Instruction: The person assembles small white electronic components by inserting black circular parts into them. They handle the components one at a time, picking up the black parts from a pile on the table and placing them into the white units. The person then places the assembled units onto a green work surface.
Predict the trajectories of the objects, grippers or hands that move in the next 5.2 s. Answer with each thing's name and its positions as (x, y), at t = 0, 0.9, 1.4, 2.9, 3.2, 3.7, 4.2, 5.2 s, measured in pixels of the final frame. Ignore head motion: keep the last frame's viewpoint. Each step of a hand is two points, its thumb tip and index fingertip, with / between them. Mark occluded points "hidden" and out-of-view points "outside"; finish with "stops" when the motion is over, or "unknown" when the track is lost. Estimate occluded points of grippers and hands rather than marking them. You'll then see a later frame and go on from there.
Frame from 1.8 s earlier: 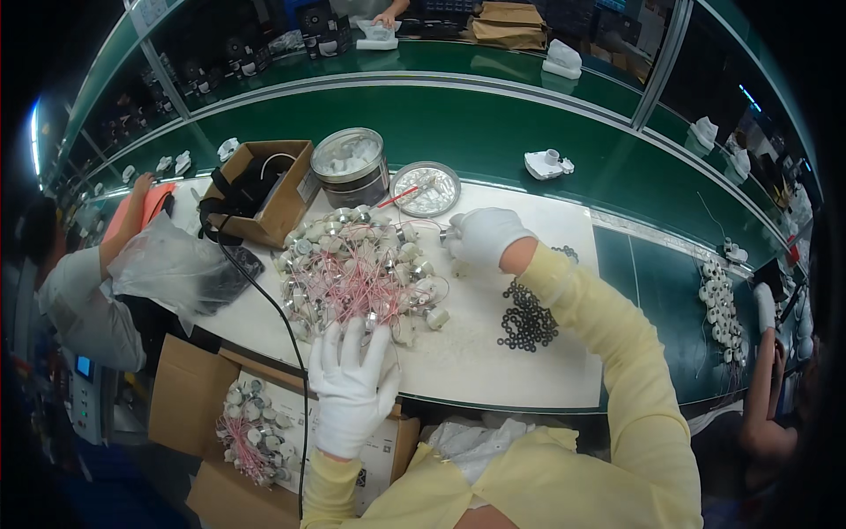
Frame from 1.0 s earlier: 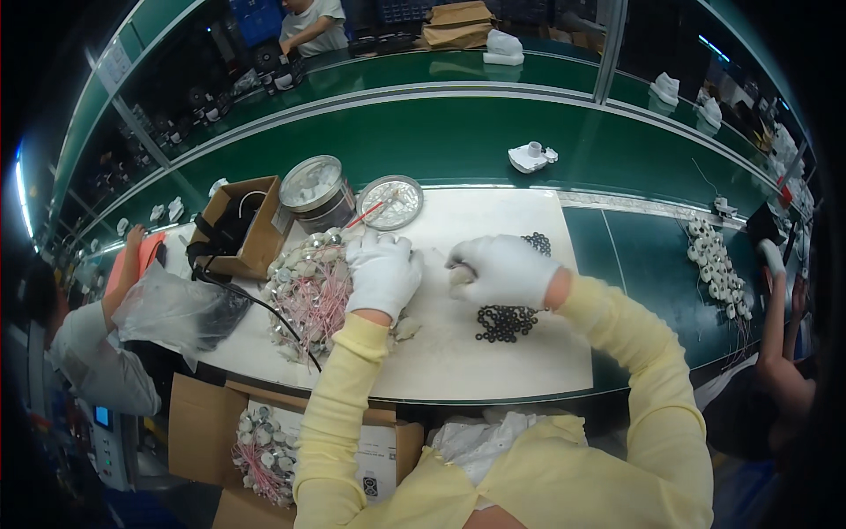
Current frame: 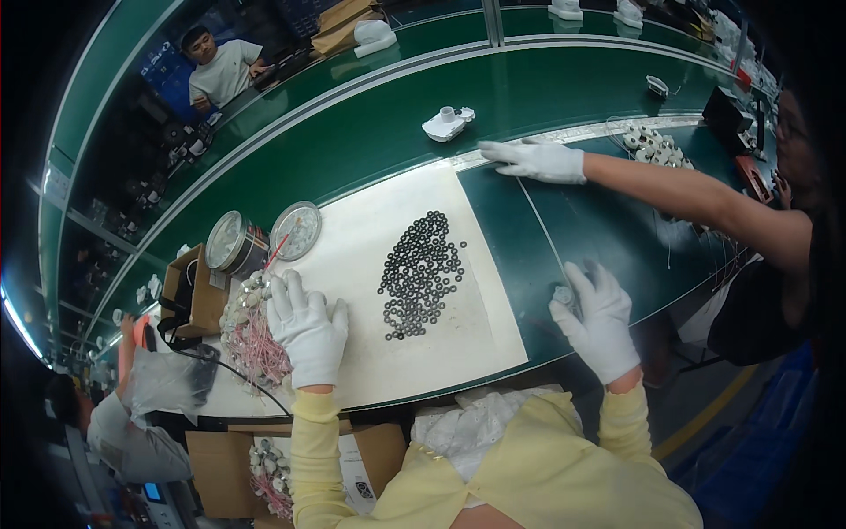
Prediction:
white round motor with wires: (562, 294) (545, 301) (545, 301) (522, 274) (524, 288) (527, 310) (528, 320) (522, 310)
white round motor with wires: hidden hidden hidden (357, 353) (360, 352) (360, 352) (360, 352) (347, 334)
left hand: (338, 304)/(320, 303) (332, 307)/(325, 312) (339, 303)/(331, 305) (358, 346)/(333, 328) (394, 503)/(382, 490) outside/(424, 528) (428, 526)/(430, 523) (356, 332)/(334, 306)
right hand: (560, 303)/(573, 265) (600, 378)/(601, 371) (590, 404)/(592, 422) (522, 283)/(529, 272) (530, 288)/(533, 277) (531, 304)/(529, 293) (525, 319)/(525, 301) (504, 309)/(519, 304)

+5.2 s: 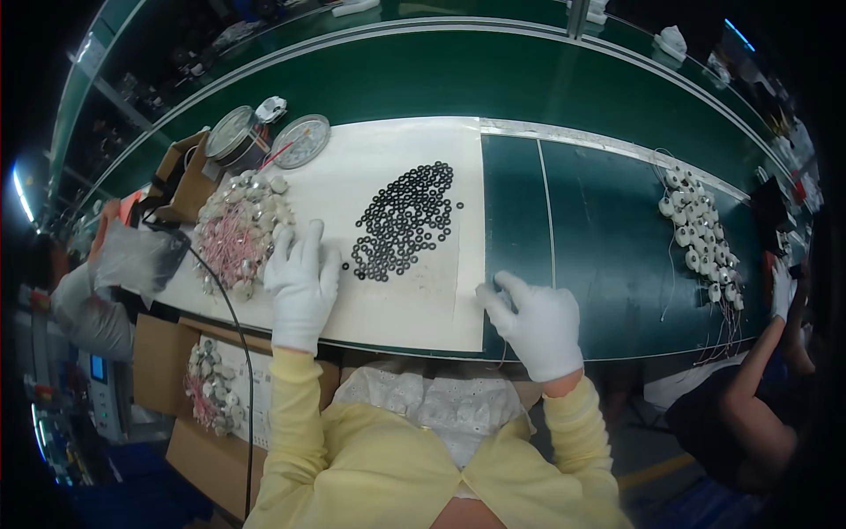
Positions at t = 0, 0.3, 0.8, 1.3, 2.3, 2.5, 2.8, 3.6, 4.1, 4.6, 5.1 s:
white round motor with wires: (504, 299) (504, 311) (522, 231) (509, 216) (476, 251) (494, 246) (568, 179) stops
white round motor with wires: (321, 255) hidden hidden hidden hidden hidden hidden hidden (491, 261) (486, 240) (476, 234)
white round motor with wires: hidden hidden hidden hidden hidden hidden hidden (285, 197) (285, 197) (326, 224) (326, 281)
left hand: (330, 257)/(317, 223) (341, 279)/(325, 242) (345, 293)/(339, 262) (348, 294)/(343, 265) (346, 291)/(344, 263) (345, 288)/(342, 261) (344, 296)/(340, 268) (315, 298)/(320, 258) (312, 234)/(314, 204) (331, 231)/(338, 210) (347, 293)/(344, 274)
right hand: (485, 291)/(503, 292) (485, 308)/(498, 286) (509, 219)/(511, 216) (500, 211)/(499, 199) (481, 264)/(496, 255) (498, 242)/(506, 242) (561, 237)/(562, 225) (334, 322)/(316, 300) (507, 283)/(509, 232) (490, 246)/(484, 229) (492, 224)/(484, 226)

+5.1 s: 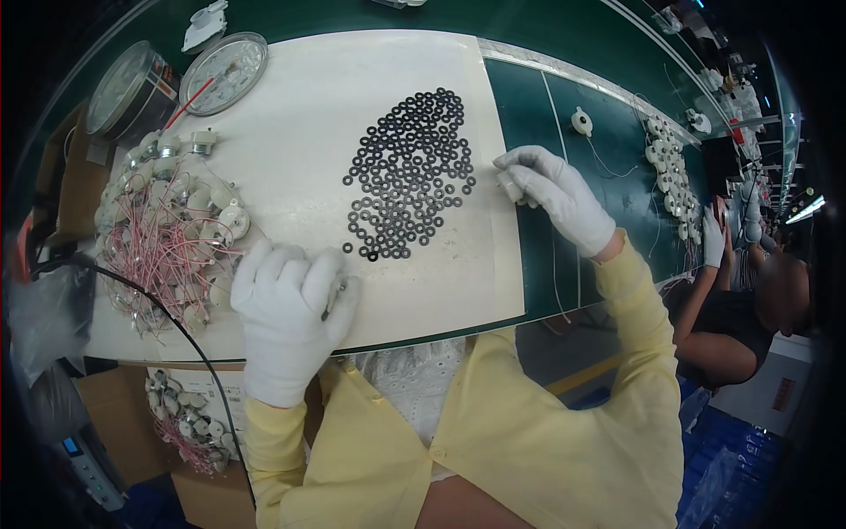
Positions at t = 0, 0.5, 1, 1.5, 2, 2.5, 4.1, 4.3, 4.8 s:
white round motor with wires: (513, 186) (490, 182) (490, 205) (574, 117) stops
small black ring: hidden (461, 187) (525, 143) (577, 110) stops
left hand: (339, 279)/(336, 258) (346, 280)/(338, 258) (342, 284)/(339, 258) (341, 286)/(338, 265) (341, 284)/(336, 260) (334, 284)/(332, 254) (199, 303)/(201, 239) (335, 271)/(336, 248) (338, 287)/(343, 265)
right hand: (515, 169)/(495, 167) (482, 187)/(482, 174) (488, 216)/(502, 201) (554, 175)/(558, 159) (571, 151)/(570, 131) (580, 106)/(582, 85) (614, 266)/(595, 234) (611, 267)/(594, 238) (605, 267)/(589, 241)

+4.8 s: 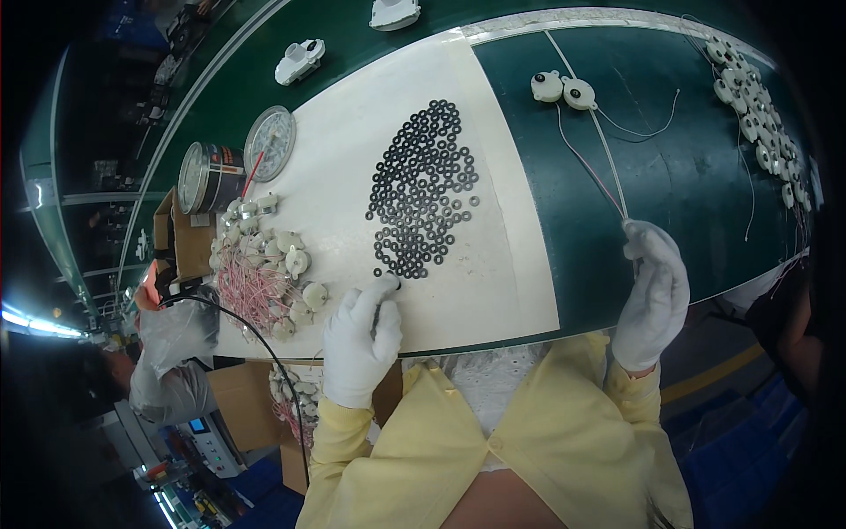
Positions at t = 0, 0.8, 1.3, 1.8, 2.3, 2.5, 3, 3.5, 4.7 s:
white round motor with wires: hidden (362, 278) (373, 280) (379, 293) (385, 306) (383, 308) (372, 330) (471, 337) (603, 124)
white round motor with wires: (315, 295) (315, 295) (315, 295) (315, 295) (315, 295) (315, 295) (315, 295) (315, 295) (336, 303)
small black ring: (398, 284) (396, 284) (396, 284) (399, 285) hidden hidden hidden hidden (600, 113)
left hand: (383, 303)/(388, 283) (354, 281)/(350, 259) (370, 286)/(366, 264) (383, 290)/(385, 263) (381, 305)/(380, 289) (385, 307)/(379, 294) (362, 325)/(365, 298) (452, 370)/(451, 298) (337, 311)/(314, 285)
right hand: (660, 269)/(639, 235) (661, 271)/(638, 236) (658, 272)/(634, 238) (655, 273)/(632, 240) (652, 273)/(632, 240) (652, 273)/(633, 239) (446, 348)/(440, 274) (457, 362)/(443, 297) (616, 148)/(617, 111)

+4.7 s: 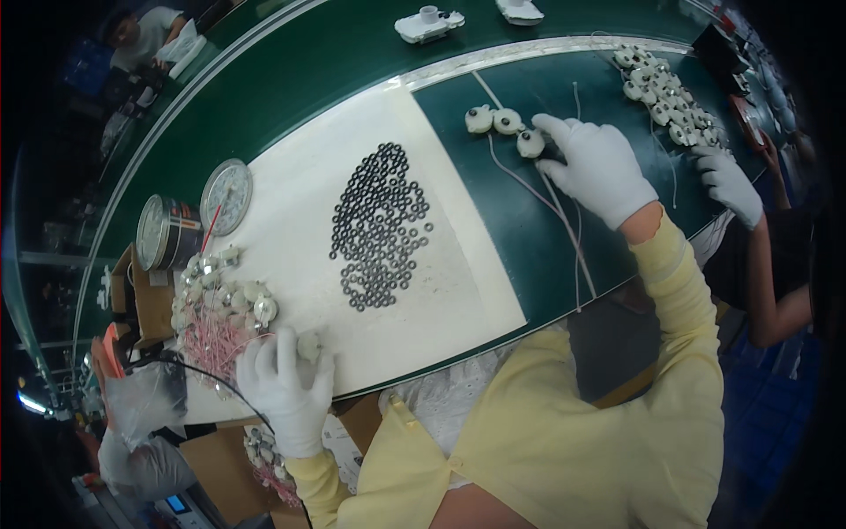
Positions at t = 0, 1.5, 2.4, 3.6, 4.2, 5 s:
white round motor with wires: (308, 346) (102, 443) (336, 311) (342, 332) (310, 337) (501, 259)
small black ring: hidden hidden hidden hidden (308, 334) (513, 250)
left hand: (309, 355)/(286, 330) (104, 468)/(67, 399) (330, 298)/(325, 297) (349, 330)/(336, 314) (278, 322)/(314, 313) (434, 378)/(442, 333)
right hand: (544, 162)/(540, 130) (452, 344)/(439, 329) (450, 348)/(443, 337) (455, 354)/(441, 338) (429, 353)/(415, 320) (490, 273)/(488, 228)

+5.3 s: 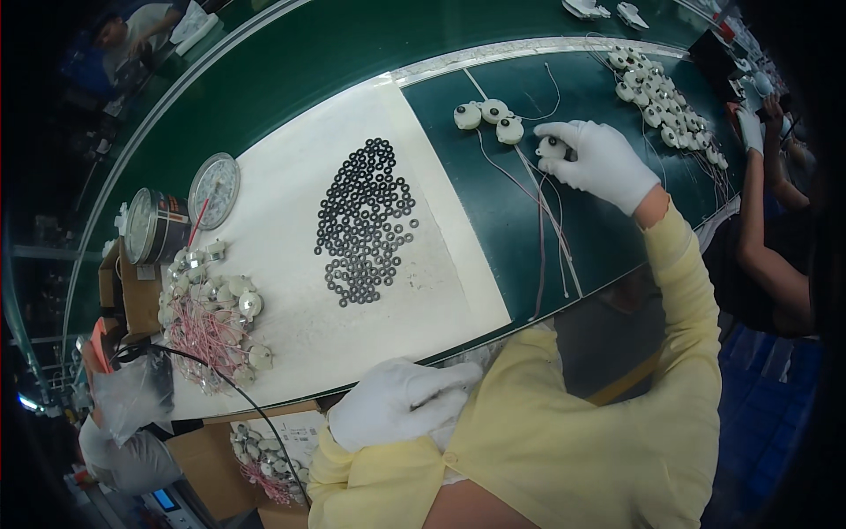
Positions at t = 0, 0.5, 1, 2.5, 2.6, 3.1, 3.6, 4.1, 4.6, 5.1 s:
white round motor with wires: (551, 148) (525, 122) stops
white round motor with wires: (249, 305) (243, 301) (251, 296) (91, 468) (84, 456) (296, 321) (320, 315) (312, 318) (326, 334) (329, 327)
small black ring: (553, 140) (521, 114) stops
left hand: (449, 399)/(471, 367) (250, 297)/(240, 275) (266, 306)/(253, 286) (84, 484)/(69, 446) (82, 485)/(58, 436) (298, 313)/(294, 296) (315, 307)/(316, 296) (332, 311)/(319, 299) (333, 333)/(317, 322) (337, 329)/(314, 321)
right hand: (547, 163)/(537, 129) (564, 130)/(552, 94) (476, 314)/(451, 290) (444, 334)/(425, 315) (443, 335)/(423, 316) (436, 336)/(422, 318) (433, 341)/(420, 321) (433, 341)/(421, 322) (432, 342)/(419, 323) (432, 336)/(413, 315)

